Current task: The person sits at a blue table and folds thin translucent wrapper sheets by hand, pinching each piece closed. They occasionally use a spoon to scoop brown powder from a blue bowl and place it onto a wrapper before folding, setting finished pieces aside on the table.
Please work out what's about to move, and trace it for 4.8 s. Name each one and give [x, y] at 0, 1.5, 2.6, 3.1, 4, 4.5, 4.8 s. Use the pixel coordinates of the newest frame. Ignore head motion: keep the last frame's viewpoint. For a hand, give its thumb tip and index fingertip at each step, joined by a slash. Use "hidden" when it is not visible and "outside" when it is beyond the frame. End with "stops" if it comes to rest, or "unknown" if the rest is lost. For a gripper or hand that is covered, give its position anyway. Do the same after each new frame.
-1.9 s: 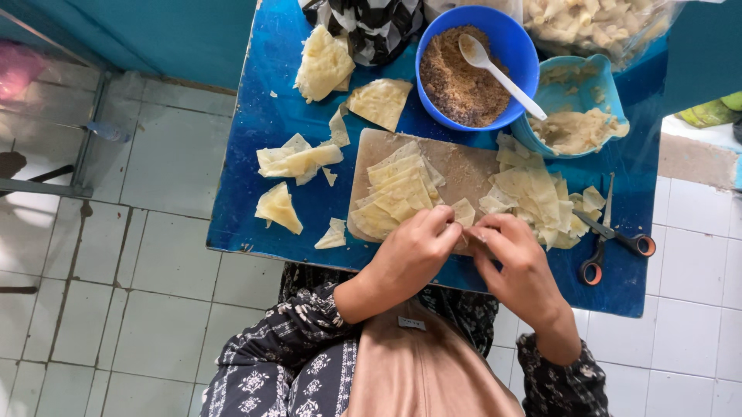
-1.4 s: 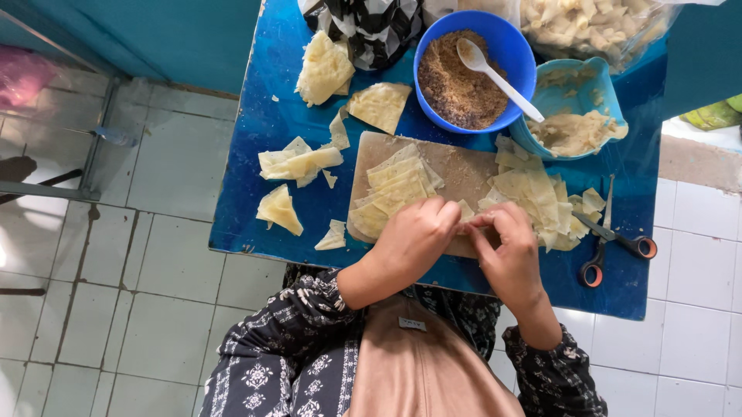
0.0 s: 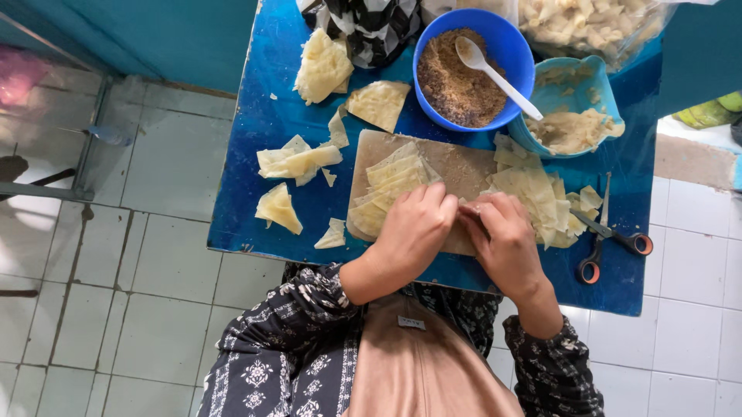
white plastic spoon: [497, 78] [497, 78] [497, 78] [497, 78] [508, 69] [513, 72] [530, 83]
thin translucent wrapper sheet: hidden hidden [419, 208] [448, 221] [458, 221] stops
left hand: [445, 217]/[447, 208] [360, 201]/[356, 188] [388, 181]/[377, 180] [403, 209]/[398, 196] [435, 223]/[431, 216] [431, 226]/[438, 210] [431, 225]/[438, 209]
right hand: [468, 221]/[468, 209] [613, 62]/[612, 55] [465, 249]/[455, 229] [533, 153]/[559, 119] [520, 54]/[508, 62] [531, 52]/[514, 63] [556, 63]/[539, 74]

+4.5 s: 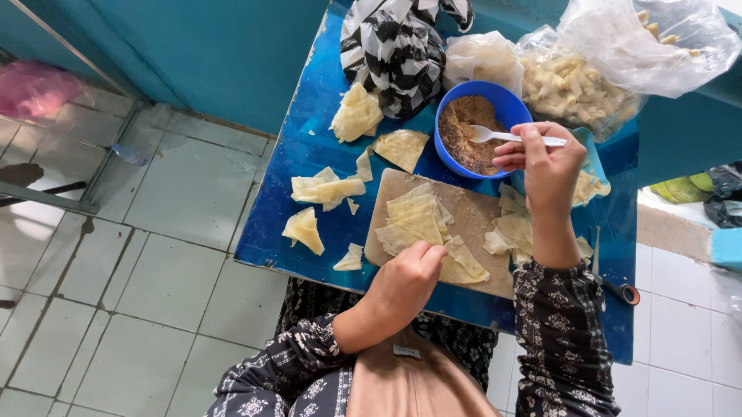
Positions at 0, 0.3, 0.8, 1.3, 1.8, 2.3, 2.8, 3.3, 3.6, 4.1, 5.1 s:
white plastic spoon: [516, 138] [530, 148] [541, 174] [529, 254] [476, 297] [512, 146] [495, 145] stops
left hand: [435, 266]/[443, 251] [435, 265]/[442, 250] [434, 267]/[443, 251] [433, 265]/[438, 249] [435, 264]/[441, 236] [443, 268]/[447, 259] [450, 279]/[444, 269] [446, 275]/[447, 262] [448, 278]/[457, 251] [445, 290]/[446, 275] [443, 268]/[434, 263]
right hand: [529, 124]/[515, 131] [551, 134]/[536, 142] [563, 163]/[544, 166] [558, 251]/[540, 250] [482, 317]/[483, 307] [518, 148]/[516, 138] [467, 277]/[477, 277] [464, 272]/[467, 250] [461, 272]/[470, 257] [463, 292]/[459, 272] [458, 274]/[460, 267]

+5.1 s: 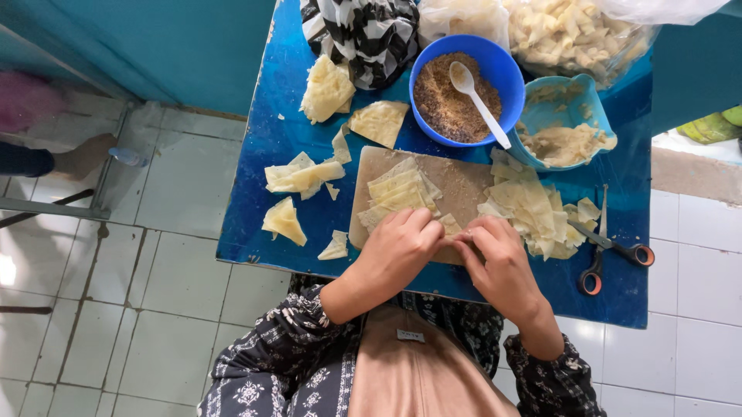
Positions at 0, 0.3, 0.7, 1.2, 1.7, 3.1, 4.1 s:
left hand: [442, 241]/[432, 238] [443, 228]/[437, 218] [432, 247]/[436, 236] [436, 246]/[441, 232] [436, 247]/[455, 214] [380, 209]/[380, 195] [430, 235]/[420, 226]
right hand: [459, 246]/[459, 238] [457, 235]/[460, 227] [455, 247]/[460, 237] [456, 246]/[465, 230] [460, 237]/[459, 224] [633, 92]/[627, 80] [507, 169]/[523, 149]

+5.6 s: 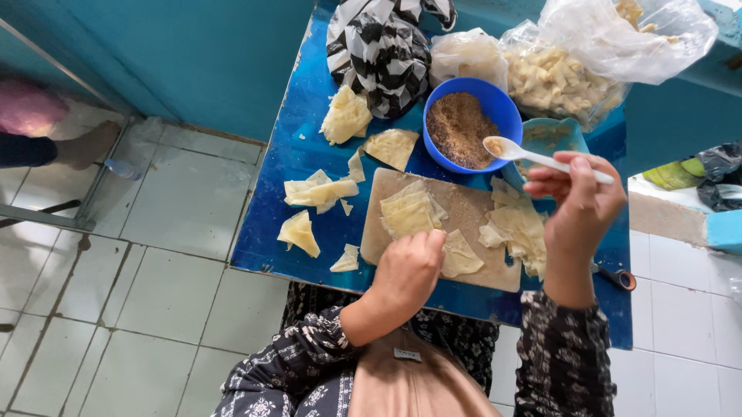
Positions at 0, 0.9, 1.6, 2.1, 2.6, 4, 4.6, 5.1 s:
white plastic spoon: [546, 161] [491, 280] [513, 121] [492, 145] stops
left hand: [439, 253]/[438, 242] [437, 251]/[440, 229] [445, 248]/[449, 236] [445, 260]/[448, 255] [440, 271]/[445, 252] [437, 267]/[441, 258] [439, 263]/[433, 260] [439, 278]/[434, 269]
right hand: [581, 161]/[560, 161] [519, 292]/[511, 278] [531, 110]/[553, 98] [470, 266]/[478, 265] [462, 265]/[466, 239] [456, 269]/[462, 264] [457, 267]/[463, 262] [449, 276]/[455, 266]

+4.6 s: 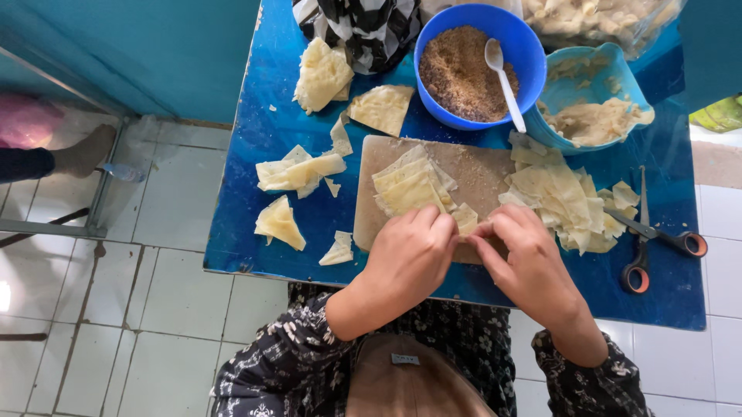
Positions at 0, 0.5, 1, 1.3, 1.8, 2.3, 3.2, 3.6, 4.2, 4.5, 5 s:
white plastic spoon: [506, 85] [506, 85] [506, 85] [506, 85] [506, 85] [506, 85] [506, 85] [506, 85] [506, 85] [497, 71] [510, 55]
thin translucent wrapper sheet: hidden hidden hidden hidden hidden hidden hidden [426, 206] [460, 227] [460, 227] [469, 227]
left hand: [454, 238]/[446, 235] [455, 255]/[447, 246] [456, 241]/[441, 232] [455, 241]/[466, 207] [444, 258]/[458, 220] [440, 242]/[435, 197] [398, 237]/[395, 201] [403, 217]/[391, 183] [400, 198]/[403, 165] [432, 231]/[413, 217] [440, 242]/[442, 235]
right hand: [476, 241]/[481, 234] [466, 252]/[473, 239] [470, 249]/[469, 233] [470, 249]/[468, 229] [477, 245]/[480, 231] [476, 243]/[477, 216] [560, 145]/[557, 144] [467, 248]/[451, 222] [527, 158]/[527, 142] [520, 103]/[542, 92] [540, 38]/[534, 39]

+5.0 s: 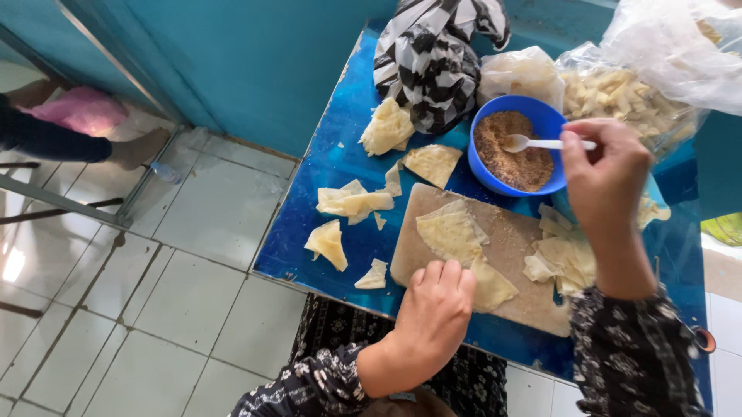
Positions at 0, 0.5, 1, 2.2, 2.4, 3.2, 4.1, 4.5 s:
white plastic spoon: [547, 144] [571, 143] [560, 162] [506, 320] [537, 274] [535, 170] stops
thin translucent wrapper sheet: [489, 286] [479, 283] [476, 281] [479, 286] [481, 282] [465, 297] [467, 287] [472, 278]
left hand: [459, 295]/[463, 289] [456, 287]/[460, 275] [453, 286]/[452, 269] [453, 293]/[461, 268] [458, 298]/[468, 274] [450, 309]/[448, 296] [451, 316]/[458, 294] [457, 289]/[461, 277]
right hand: [575, 135]/[569, 134] [599, 131]/[576, 139] [586, 149]/[568, 156] [537, 360]/[535, 346] [569, 320]/[567, 311] [483, 316]/[490, 310] [478, 319]/[474, 299] [478, 294]/[481, 284]

